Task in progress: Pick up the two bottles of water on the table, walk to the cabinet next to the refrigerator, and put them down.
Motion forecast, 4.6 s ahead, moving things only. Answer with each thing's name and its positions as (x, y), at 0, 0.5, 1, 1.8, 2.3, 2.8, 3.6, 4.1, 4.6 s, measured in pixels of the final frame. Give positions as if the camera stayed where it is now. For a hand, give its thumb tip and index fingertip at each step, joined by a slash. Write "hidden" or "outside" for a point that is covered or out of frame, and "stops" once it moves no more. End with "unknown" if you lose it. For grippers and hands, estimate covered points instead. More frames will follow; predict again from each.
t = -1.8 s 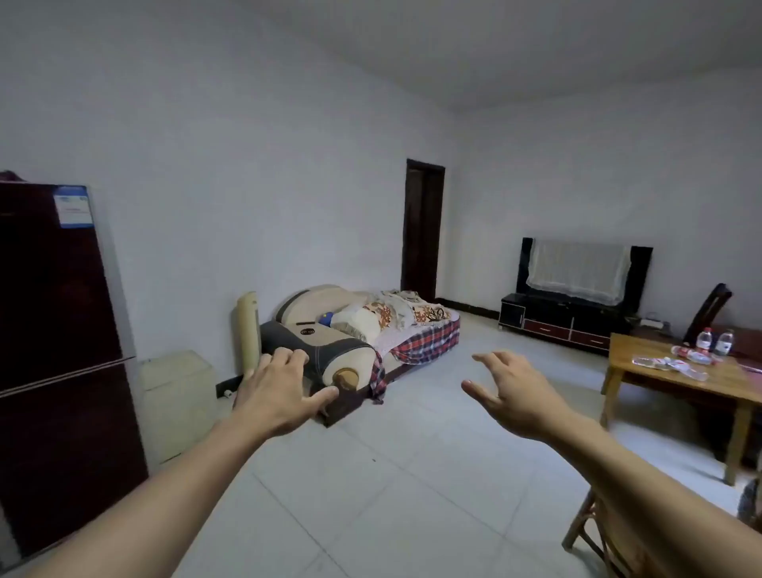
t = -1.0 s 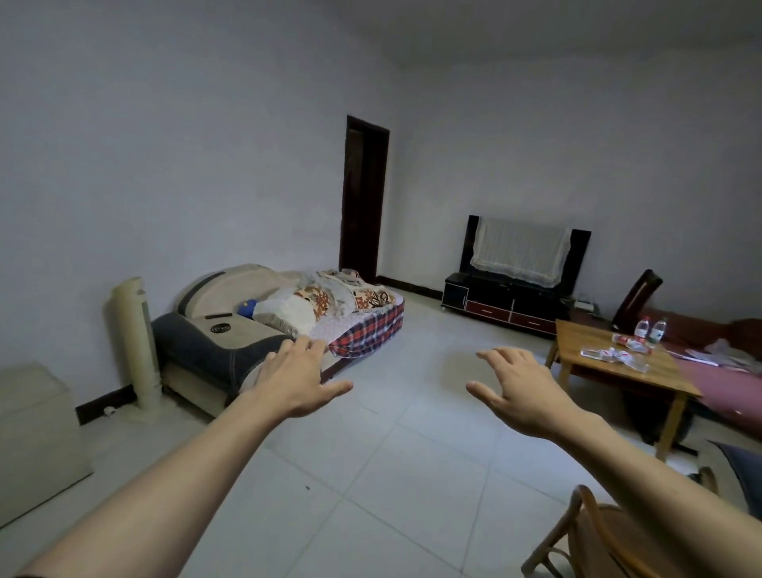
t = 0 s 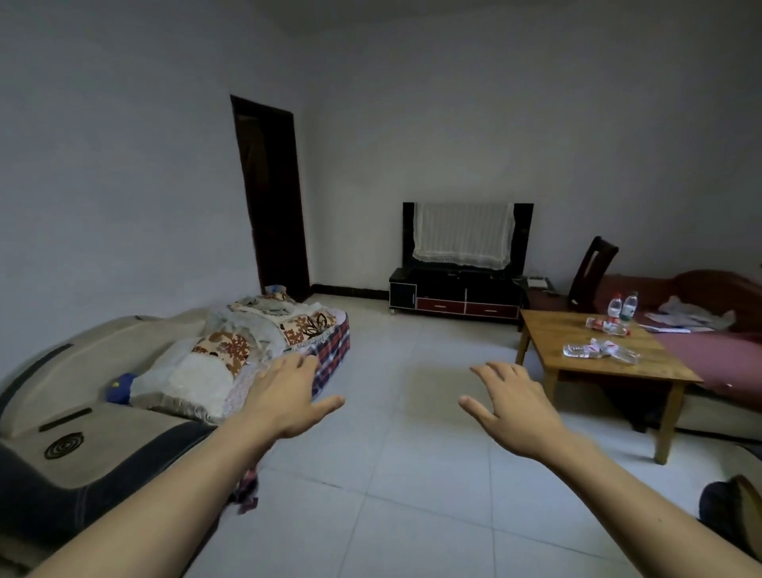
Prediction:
left hand: (345, 394)/(318, 365) (381, 303)/(369, 290) (412, 293)/(404, 288) (487, 261)/(484, 257) (520, 264)/(520, 262) (576, 265)/(573, 264) (624, 280)/(619, 281) (625, 296)/(614, 298) (614, 316)/(603, 318)
right hand: (461, 394)/(472, 361) (451, 300)/(465, 287) (469, 288)/(483, 280) (531, 266)/(548, 264) (555, 270)/(572, 268) (617, 274)/(635, 274) (655, 272)/(671, 279) (653, 291)/(658, 294) (639, 312)/(641, 318)

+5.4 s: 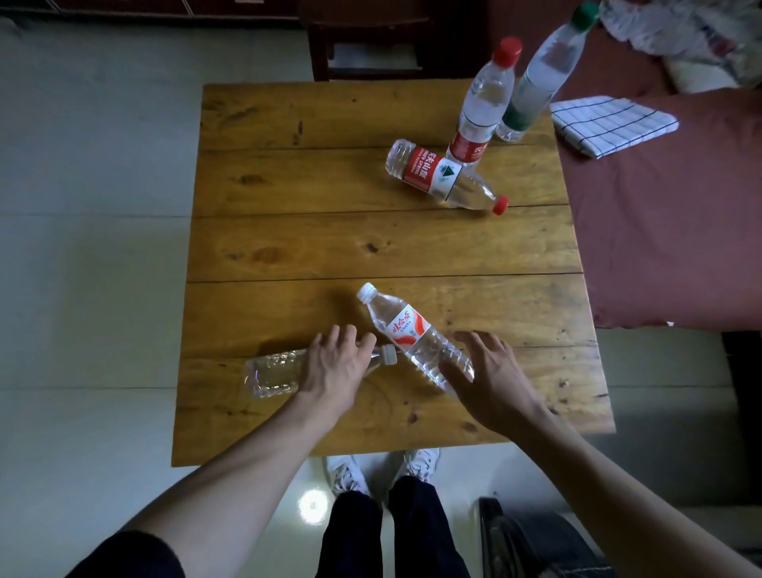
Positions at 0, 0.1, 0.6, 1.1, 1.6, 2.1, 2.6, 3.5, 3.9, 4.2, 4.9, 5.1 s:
clear water bottle with white cap: (312, 369) (311, 369) (302, 333) (312, 344) (313, 345) (315, 346) (315, 345) (316, 337) (295, 282) (217, 78) hidden hidden
clear water bottle with white cap: (417, 338) (417, 338) (417, 338) (417, 338) (417, 338) (413, 329) (416, 320) (417, 318) (444, 264) (562, 10) hidden hidden
left hand: (349, 374)/(366, 335) (344, 380)/(361, 336) (323, 354)/(291, 308) (330, 374)/(289, 318) (330, 373)/(294, 322) (332, 375)/(295, 323) (331, 374)/(295, 325) (331, 362)/(298, 322) (320, 313)/(270, 260) (277, 91)/outside unknown
right hand: (442, 358)/(454, 336) (441, 355)/(454, 333) (414, 336)/(431, 309) (407, 339)/(424, 313) (388, 342)/(412, 295) (389, 337)/(404, 301) (393, 326)/(421, 286) (396, 337)/(426, 300) (413, 290)/(470, 226) (522, 61)/outside unknown

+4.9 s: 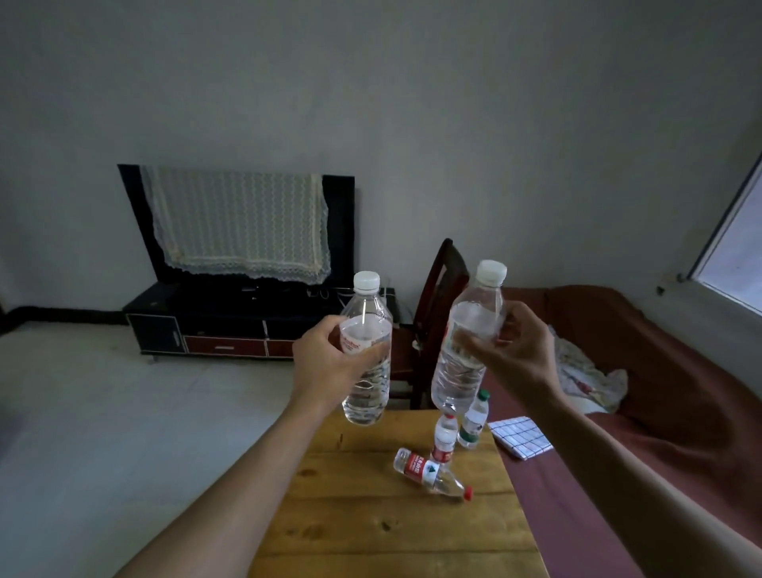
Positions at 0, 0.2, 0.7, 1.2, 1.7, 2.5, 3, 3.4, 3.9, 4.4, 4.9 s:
clear water bottle with white cap: (366, 353) (356, 366) (303, 395) (189, 506) hidden hidden hidden hidden hidden hidden hidden
clear water bottle with white cap: (468, 340) (463, 347) (406, 365) (305, 417) outside hidden hidden hidden hidden hidden hidden
left hand: (389, 346)/(364, 328) (380, 360)/(355, 343) (325, 393)/(298, 374) (225, 492)/(163, 492) unknown
right hand: (458, 340)/(482, 317) (454, 344)/(478, 321) (396, 365)/(411, 338) (288, 435)/(292, 381) outside unknown

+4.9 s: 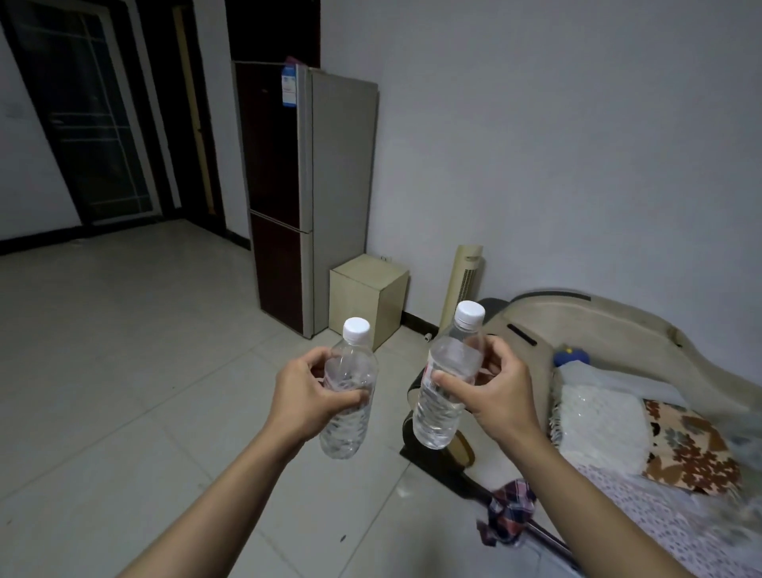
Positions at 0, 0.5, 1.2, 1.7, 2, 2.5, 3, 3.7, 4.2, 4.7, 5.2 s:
clear water bottle with white cap: (348, 391) (364, 303) (344, 236) (345, 214) (352, 203) (352, 196) (364, 194) (377, 195) (372, 214) (369, 234) (369, 247)
clear water bottle with white cap: (450, 377) (426, 277) (380, 215) (375, 196) (386, 186) (379, 182) (386, 182) (401, 190) (397, 207) (393, 230) (393, 240)
left hand: (364, 401)/(350, 370) (375, 304)/(365, 286) (352, 237)/(341, 227) (351, 214)/(342, 206) (357, 203)/(349, 195) (358, 194)/(350, 189) (368, 193)/(363, 186) (381, 193)/(376, 186) (376, 209)/(371, 204) (376, 227)/(370, 225) (372, 244)/(373, 236)
right hand: (434, 378)/(461, 343) (414, 283)/(430, 269) (379, 227)/(392, 214) (372, 203)/(384, 200) (382, 195)/(392, 188) (378, 190)/(387, 184) (385, 188)/(393, 183) (398, 193)/(405, 190) (393, 208)/(400, 204) (388, 229)/(396, 224) (387, 238)/(396, 235)

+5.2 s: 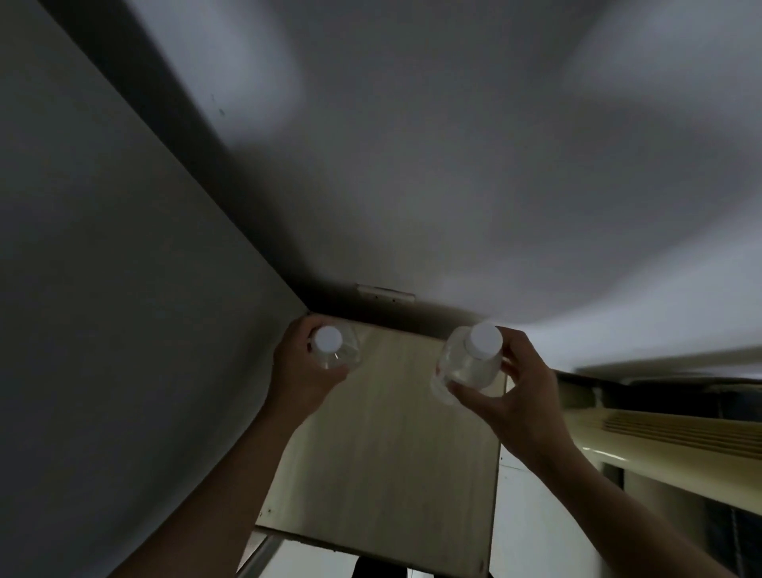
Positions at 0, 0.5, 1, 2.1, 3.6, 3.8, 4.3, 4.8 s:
clear water bottle with white cap: (335, 348) (332, 352) (332, 352) (336, 340) (356, 532) (356, 532) hidden hidden
clear water bottle with white cap: (467, 364) (449, 362) (410, 353) (414, 352) (503, 512) (503, 512) hidden hidden
left hand: (353, 366)/(333, 322) (344, 380)/(321, 331) (341, 378)/(316, 334) (329, 367)/(327, 312) (639, 358)/(480, 153) unknown
right hand: (446, 393)/(477, 335) (425, 389)/(458, 335) (396, 380)/(416, 337) (403, 380)/(425, 334) unknown

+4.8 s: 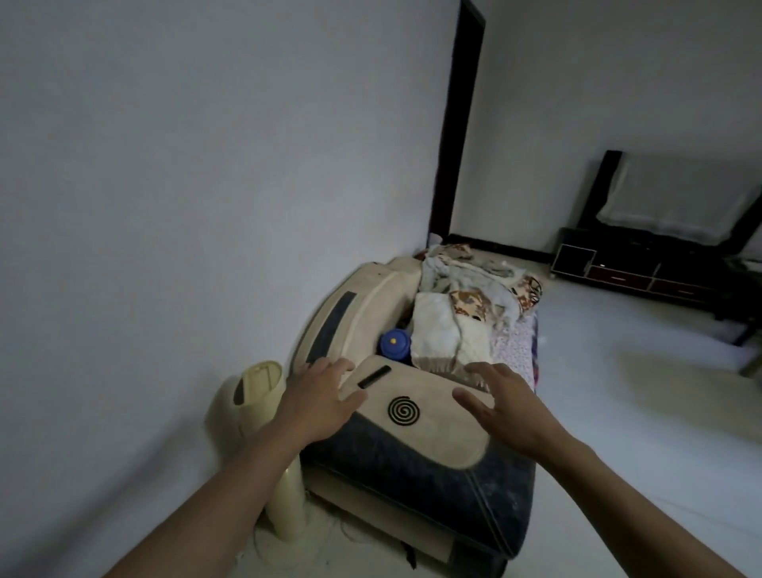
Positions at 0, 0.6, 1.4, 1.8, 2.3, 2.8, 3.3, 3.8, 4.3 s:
left hand: (366, 387)/(353, 364) (537, 387)/(528, 359) (758, 512)/(745, 469) outside outside outside outside outside outside
right hand: (454, 390)/(462, 368) (642, 424)/(663, 413) outside outside outside outside outside outside outside

